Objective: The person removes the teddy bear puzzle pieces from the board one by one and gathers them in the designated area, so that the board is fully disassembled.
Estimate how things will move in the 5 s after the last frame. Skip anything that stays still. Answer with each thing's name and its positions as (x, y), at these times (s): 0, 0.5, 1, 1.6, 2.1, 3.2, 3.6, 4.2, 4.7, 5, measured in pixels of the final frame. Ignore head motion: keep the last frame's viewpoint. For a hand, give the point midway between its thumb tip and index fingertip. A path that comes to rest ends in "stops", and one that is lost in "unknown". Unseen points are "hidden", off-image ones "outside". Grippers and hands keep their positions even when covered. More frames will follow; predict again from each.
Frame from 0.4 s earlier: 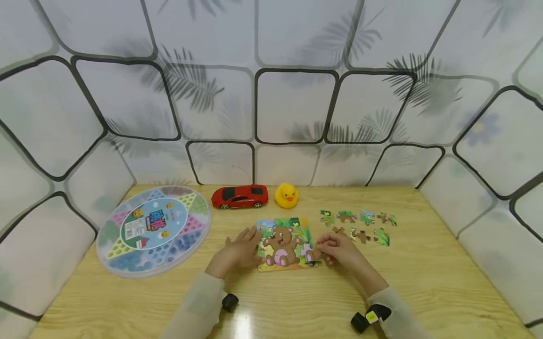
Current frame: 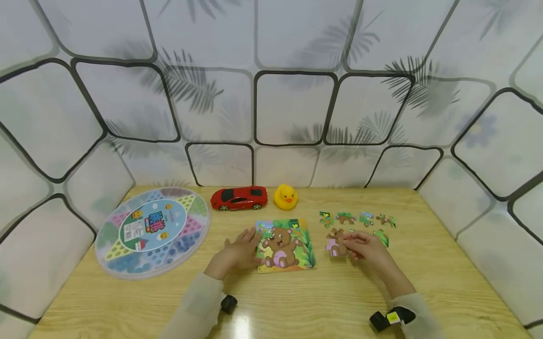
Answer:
brown and pink teddy bear puzzle piece: (336, 248) (370, 246) (395, 241) (403, 240) stops
right hand: (343, 240) (378, 239) (403, 237) (411, 236) unknown

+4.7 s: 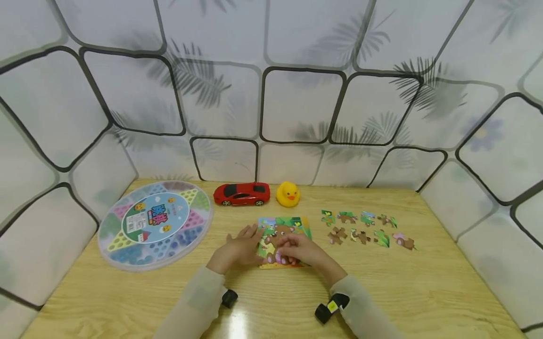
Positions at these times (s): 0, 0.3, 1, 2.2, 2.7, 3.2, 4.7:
yellow-green puzzle piece with bear foot: (267, 253) (267, 253) (267, 253) (272, 251) (284, 247) (309, 248) (355, 253)
right hand: (277, 247) (277, 249) (277, 250) (279, 247) (289, 241) (313, 241) (358, 247)

